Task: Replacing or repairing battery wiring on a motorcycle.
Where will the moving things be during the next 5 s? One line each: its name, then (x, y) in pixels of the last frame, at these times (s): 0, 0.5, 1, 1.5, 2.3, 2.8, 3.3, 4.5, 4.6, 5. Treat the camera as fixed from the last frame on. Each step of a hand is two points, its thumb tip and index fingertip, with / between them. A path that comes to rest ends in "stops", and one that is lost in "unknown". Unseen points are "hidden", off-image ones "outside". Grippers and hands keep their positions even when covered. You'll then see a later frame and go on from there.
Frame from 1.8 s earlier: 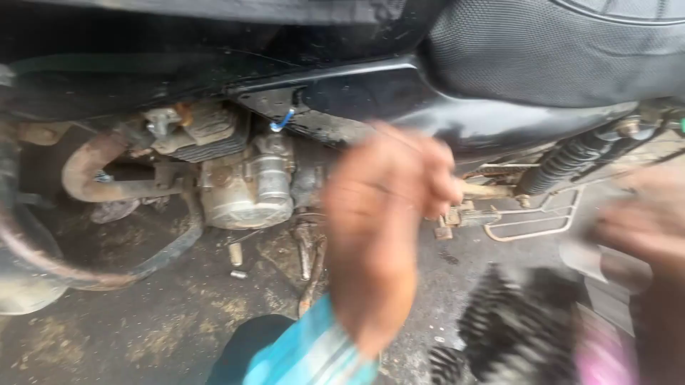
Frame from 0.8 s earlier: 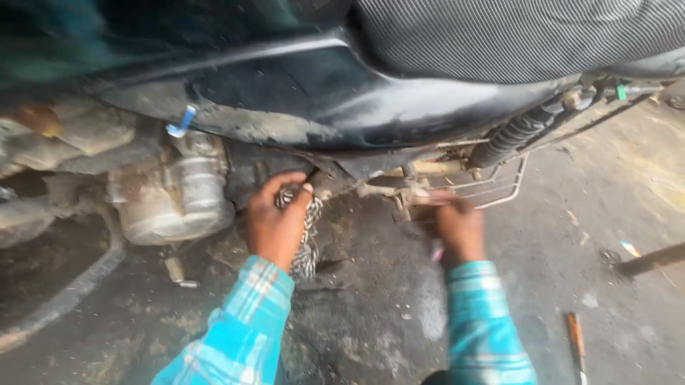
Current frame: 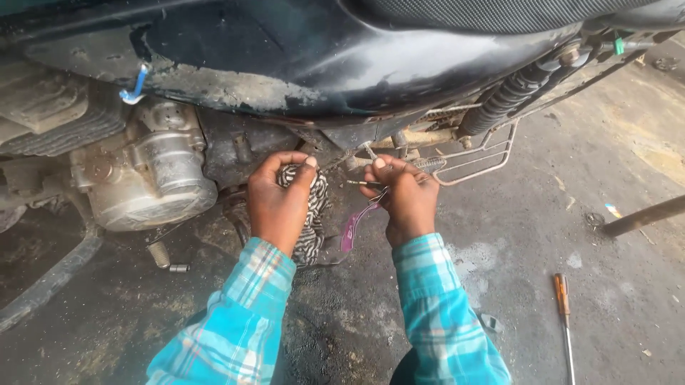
black-and-white striped rag: (309, 214) (309, 220) (308, 211) (310, 210) (224, 142) (183, 168) (183, 152) (208, 187) (207, 179) (210, 169)
keys with pink strap: (366, 206) (348, 210) (364, 188) (364, 193) (373, 198) (376, 195) (381, 198) stops
blue and white tie wire: (136, 88) (136, 88) (136, 88) (136, 88) (136, 88) (136, 88) (135, 67) (130, 62) stops
left hand: (311, 164)/(304, 162) (308, 163)/(303, 162) (306, 158)/(301, 160) (308, 158)/(305, 161) (176, 67)/(157, 58) (121, 76)/(115, 69) (136, 79)/(121, 77) (115, 77)/(159, 98) (118, 77)/(156, 90) (114, 73)/(141, 85)
right hand: (378, 164)/(376, 160) (362, 160)/(354, 157) (364, 145)/(355, 144) (361, 139)/(347, 140) (369, 135)/(355, 147) (367, 134)/(353, 145) (363, 135)/(350, 145) stops

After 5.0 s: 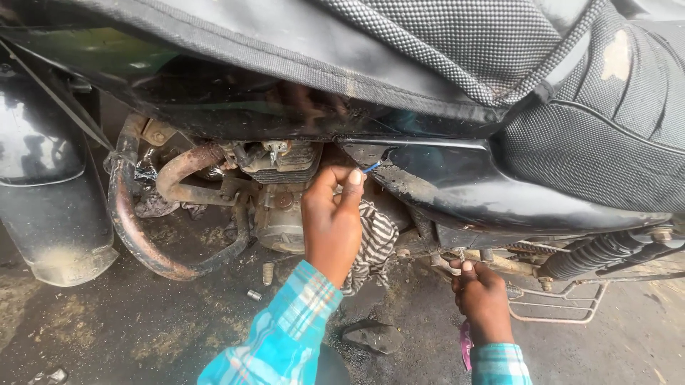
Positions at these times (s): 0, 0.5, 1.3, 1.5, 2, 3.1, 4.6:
black-and-white striped rag: (374, 242) (371, 245) (289, 246) (290, 238) hidden (335, 256) (352, 249)
keys with pink strap: (466, 326) (424, 298) (357, 257) (348, 266) (351, 259) (375, 188) (387, 253)
blue and white tie wire: (371, 168) (376, 166) (379, 162) (380, 159) (388, 164) (379, 168) (373, 153)
left hand: (359, 171)/(361, 179) (361, 171)/(365, 175) (367, 171)/(367, 174) (366, 170)/(366, 174) (365, 170)/(361, 173) (364, 183)/(367, 179) (365, 167)/(358, 159)
right hand: (466, 264)/(452, 266) (428, 253)/(413, 246) (371, 183)/(352, 179) (370, 183)/(353, 179) (379, 185)/(362, 186) (377, 190)/(367, 180) (392, 185)/(392, 165)

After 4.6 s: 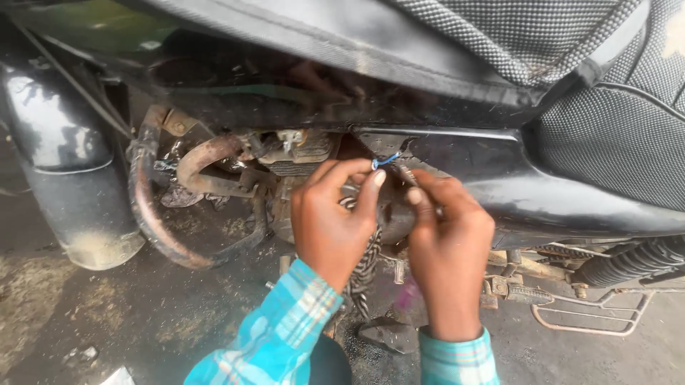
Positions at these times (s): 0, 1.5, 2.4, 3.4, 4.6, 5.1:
black-and-white striped rag: (364, 267) (355, 263) (361, 265) (385, 281) (376, 277) (362, 296)
keys with pink strap: (405, 273) (379, 269) (413, 206) (490, 171) (515, 263) (471, 289)
blue and white tie wire: (384, 161) (398, 170) (401, 171) (401, 179) (397, 162) (399, 165)
left hand: (377, 176)/(370, 166) (383, 184)/(381, 177) (390, 185)/(398, 182) (410, 213)/(410, 201) (375, 164)/(388, 178) (390, 173)/(381, 181)
right hand: (409, 195)/(409, 172) (397, 190)/(395, 182) (391, 187)/(399, 180) (473, 156)/(472, 148) (580, 158)/(561, 165) (439, 193)/(433, 186)

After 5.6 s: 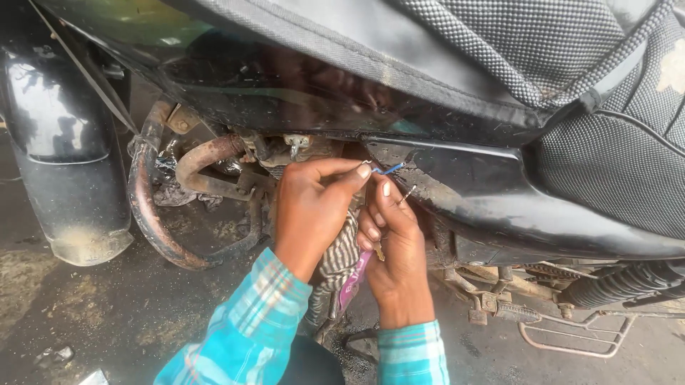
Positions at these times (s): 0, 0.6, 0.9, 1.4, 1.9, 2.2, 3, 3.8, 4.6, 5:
black-and-white striped rag: (335, 265) (339, 253) (359, 267) (356, 278) (358, 282) (350, 299) (357, 305) (358, 285) (366, 279) (368, 279)
keys with pink strap: (362, 265) (379, 275) (394, 273) (414, 208) (424, 326) (467, 341) (548, 352) (442, 256) (452, 271) (462, 306)
black motorcycle side panel: (508, 203) (508, 203) (501, 203) (506, 217) (491, 217) (474, 212) (498, 234) (511, 241) (505, 249) (517, 266)
blue and white tie wire: (387, 170) (403, 174) (400, 177) (390, 192) (391, 204) (396, 224) (399, 232) (403, 232) (406, 247) (413, 289)
left hand: (363, 168)/(362, 165) (363, 171)/(364, 163) (372, 175)/(363, 161) (372, 179)/(366, 169) (380, 186)/(376, 185) (378, 201)/(371, 223) (341, 180)/(385, 192) (396, 203)/(414, 198) (391, 190)/(400, 196) (401, 188)/(411, 201)
right hand: (381, 185)/(360, 173) (406, 184)/(400, 200) (416, 177)/(404, 195) (406, 196)/(414, 194) (397, 218)/(396, 202) (477, 237)/(463, 232) (639, 283)/(594, 287) (405, 245)/(408, 239) (419, 258)/(417, 256) (426, 298)/(424, 296)

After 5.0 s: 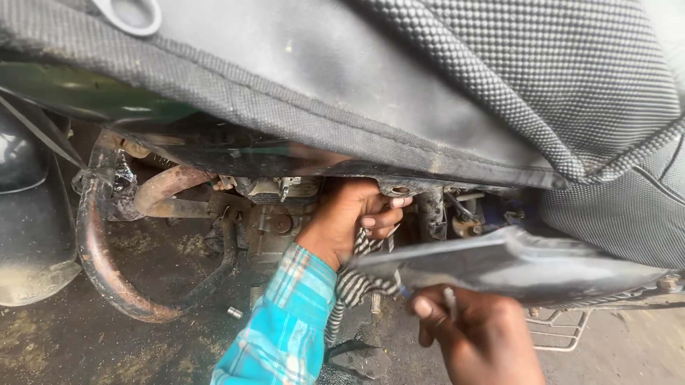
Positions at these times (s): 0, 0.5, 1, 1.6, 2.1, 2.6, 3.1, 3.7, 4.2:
black-and-white striped rag: (359, 280) (370, 321) (376, 333) (381, 334) (361, 330) (287, 308) (285, 297) (333, 321) (338, 332)
keys with pink strap: (451, 304) (460, 305) (503, 376) (560, 328) (553, 319) (537, 301) (559, 335) (558, 339) (550, 364)
black motorcycle side panel: (508, 267) (506, 259) (488, 266) (476, 255) (469, 247) (444, 228) (427, 237) (452, 257) (460, 271)
blue and white tie wire: (402, 289) (406, 294) (398, 313) (387, 281) (380, 259) (354, 244) (354, 255) (366, 267) (364, 277)
left hand: (391, 187)/(401, 201) (328, 207)/(386, 234) (410, 263)/(397, 265) (387, 244)/(385, 234) (376, 228)/(371, 219) (318, 236)/(318, 230) (275, 230)/(271, 235) (356, 234)/(337, 265) (349, 248)/(345, 253)
right hand: (416, 298)/(413, 294) (425, 304)/(420, 311) (594, 305)/(591, 296) (654, 281)/(624, 273) outside/(646, 276) (662, 277)/(632, 251) outside/(644, 270) outside/(635, 277) outside/(649, 308)

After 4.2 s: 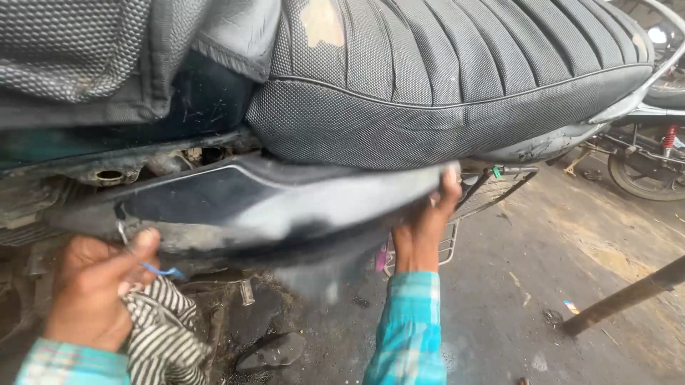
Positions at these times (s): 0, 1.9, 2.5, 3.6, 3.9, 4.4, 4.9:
keys with pink strap: (383, 255) hidden (275, 199) (299, 184) (304, 177) (279, 251) (282, 248)
left hand: (141, 249)/(140, 255) (263, 352)/(222, 327) (262, 345)/(226, 332) (260, 336)/(228, 337) stops
right hand: (448, 179)/(438, 173) (450, 325)/(455, 314) (255, 194)/(262, 189) (279, 169)/(280, 168) (280, 163)/(285, 164) (280, 174)/(287, 171) (279, 176)/(284, 172)

